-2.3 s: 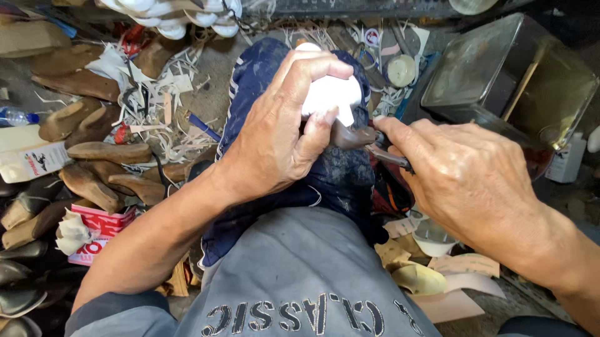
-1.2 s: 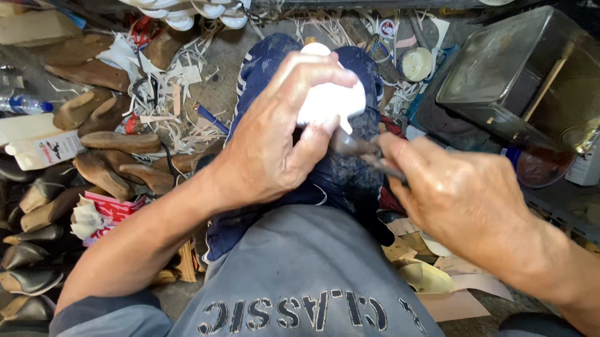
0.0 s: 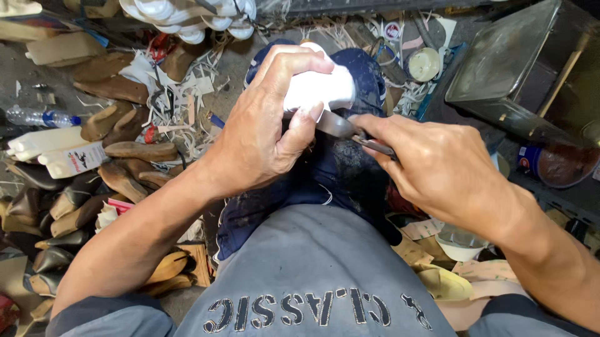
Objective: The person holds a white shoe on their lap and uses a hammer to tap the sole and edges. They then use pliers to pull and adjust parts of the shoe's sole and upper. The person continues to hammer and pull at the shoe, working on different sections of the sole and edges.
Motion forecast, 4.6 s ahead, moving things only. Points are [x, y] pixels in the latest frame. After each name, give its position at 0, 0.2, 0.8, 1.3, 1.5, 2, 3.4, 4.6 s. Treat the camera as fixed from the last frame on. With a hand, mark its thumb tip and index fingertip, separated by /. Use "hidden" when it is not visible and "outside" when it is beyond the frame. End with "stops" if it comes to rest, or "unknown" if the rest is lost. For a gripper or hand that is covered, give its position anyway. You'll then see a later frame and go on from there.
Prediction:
white shoe on a wooden last: [319, 87] [316, 73] [315, 69] [318, 74] [312, 67] [312, 63] [297, 137] [288, 137]
metal lasting pliers: [354, 134] [344, 120] [331, 116] [324, 133] [316, 139] [323, 108] [324, 185] hidden
left hand: [314, 104]/[326, 67] [309, 79]/[317, 46] [303, 75]/[312, 42] [307, 91]/[318, 60] [302, 78]/[309, 45] [293, 62]/[302, 34] [291, 120]/[283, 89] [292, 132]/[274, 84]
right hand: [373, 153]/[358, 121] [358, 127]/[349, 110] [341, 141]/[339, 115] [326, 159]/[328, 146] [324, 160]/[322, 139] [329, 135]/[331, 122] unknown

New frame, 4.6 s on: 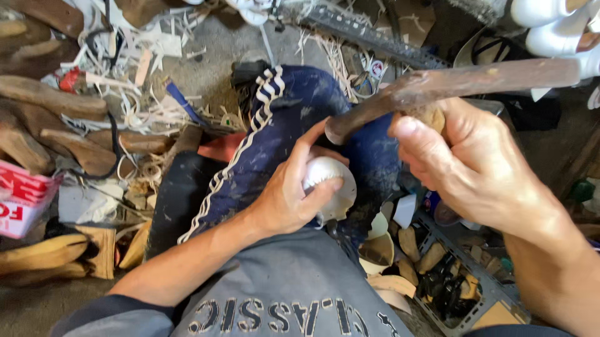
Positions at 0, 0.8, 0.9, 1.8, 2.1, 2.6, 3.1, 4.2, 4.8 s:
white shoe on a wooden last: [330, 185] [334, 193] [332, 191] [327, 176] [329, 176] [329, 167] [334, 176] [340, 181] [335, 174]
cobbler's hammer: [424, 94] [391, 145] [426, 136] [373, 191] [383, 193] [355, 189] [423, 176] [419, 197] [405, 203]
left hand: [337, 182]/[326, 123] [334, 183]/[330, 122] [332, 184]/[327, 121] [329, 165]/[310, 112] [327, 165]/[308, 113] [328, 164]/[309, 110] [331, 170]/[315, 113] [329, 164]/[314, 117] [323, 164]/[306, 116]
right hand: [384, 146]/[420, 175] [379, 165]/[418, 194] [398, 162]/[418, 185] [360, 195]/[352, 190] [365, 200]/[352, 205] [338, 194]/[345, 187] [408, 190]/[399, 189] [395, 221]/[384, 206] [366, 218]/[353, 234]

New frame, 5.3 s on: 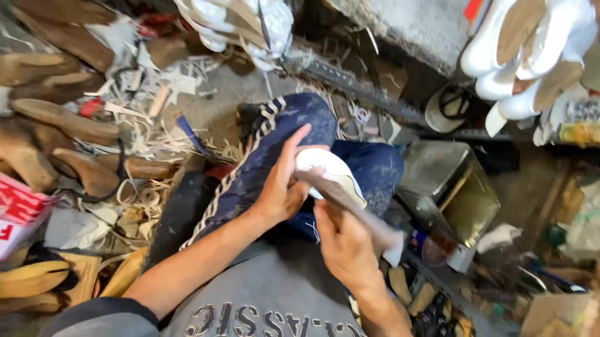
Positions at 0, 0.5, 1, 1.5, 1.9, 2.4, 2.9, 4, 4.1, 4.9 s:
white shoe on a wooden last: [330, 176] [350, 222] [357, 227] [337, 214] [330, 213] [320, 210] [314, 206] [357, 172] [348, 167] [334, 170]
cobbler's hammer: [345, 204] [418, 237] [414, 274] [402, 251] [409, 231] [385, 243] [368, 235] [428, 231] [424, 229] [431, 173]
left hand: [317, 169]/[305, 120] [358, 249]/[376, 192] [362, 248]/[380, 195] [346, 233]/[358, 177] [332, 239]/[342, 177] [319, 225]/[320, 164] [306, 222]/[312, 156] [352, 201]/[358, 167] [341, 191]/[346, 163] [328, 193]/[334, 178]
right hand: [319, 211]/[330, 202] [407, 248]/[406, 230] [412, 273]/[401, 253] [393, 258]/[389, 237] [403, 237]/[392, 252] [369, 249]/[370, 229] [346, 233]/[355, 227] [418, 230]/[404, 245] [413, 228]/[400, 247] [422, 181]/[418, 165]

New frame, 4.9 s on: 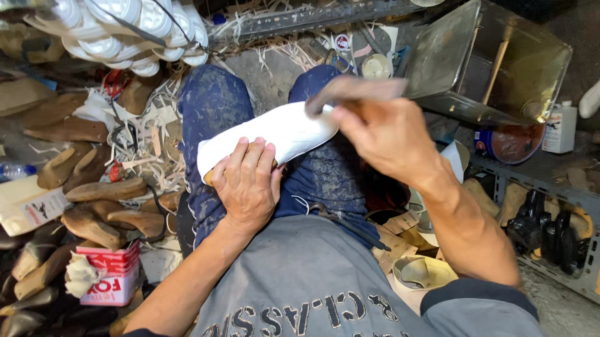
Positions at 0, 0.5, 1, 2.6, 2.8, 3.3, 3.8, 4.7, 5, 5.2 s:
white shoe on a wooden last: [269, 139] [266, 135] [265, 131] [231, 137] [246, 136] [265, 137] [262, 133] [261, 133] [266, 142] [265, 147]
metal lasting pliers: hidden hidden hidden hidden hidden [336, 217] [336, 217] [341, 205] [361, 208] [382, 194]
cobbler's hammer: [351, 92] [351, 109] [341, 170] hidden hidden hidden hidden hidden hidden hidden
left hand: [278, 164]/[271, 147] [283, 159]/[273, 139] [283, 152]/[269, 126] [193, 140]/[236, 97] [209, 121]/[252, 100] [217, 123]/[270, 111] [213, 122]/[266, 109] [210, 120]/[273, 101] [211, 125]/[279, 105] [210, 130]/[276, 111]
right hand: [340, 108]/[333, 90] [336, 124]/[345, 104] [326, 169]/[337, 168] unknown

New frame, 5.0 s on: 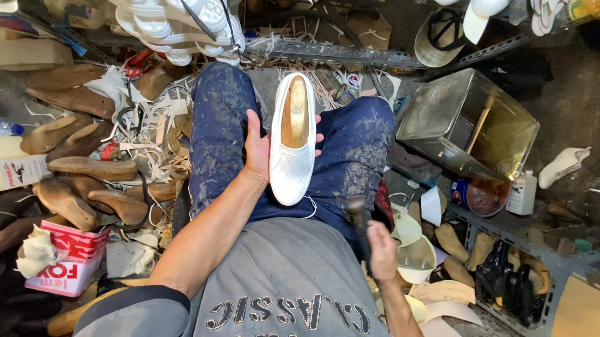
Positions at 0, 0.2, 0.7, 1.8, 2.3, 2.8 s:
white shoe on a wooden last: [292, 139] [291, 144] [291, 146] [308, 146] stops
metal lasting pliers: [360, 223] [387, 208] [372, 193] [362, 108] [364, 84] [385, 108]
left hand: [248, 113]/[310, 110] [246, 117]/[308, 114] [244, 120]/[302, 114] [283, 136]/[283, 137] [306, 118]/[297, 103] [323, 140]/[303, 105]
right hand: [373, 230]/[361, 224] [391, 215]/[362, 205] [360, 199]/[351, 199] [335, 133]/[343, 126] [327, 111]/[343, 100] [346, 114]/[351, 116]

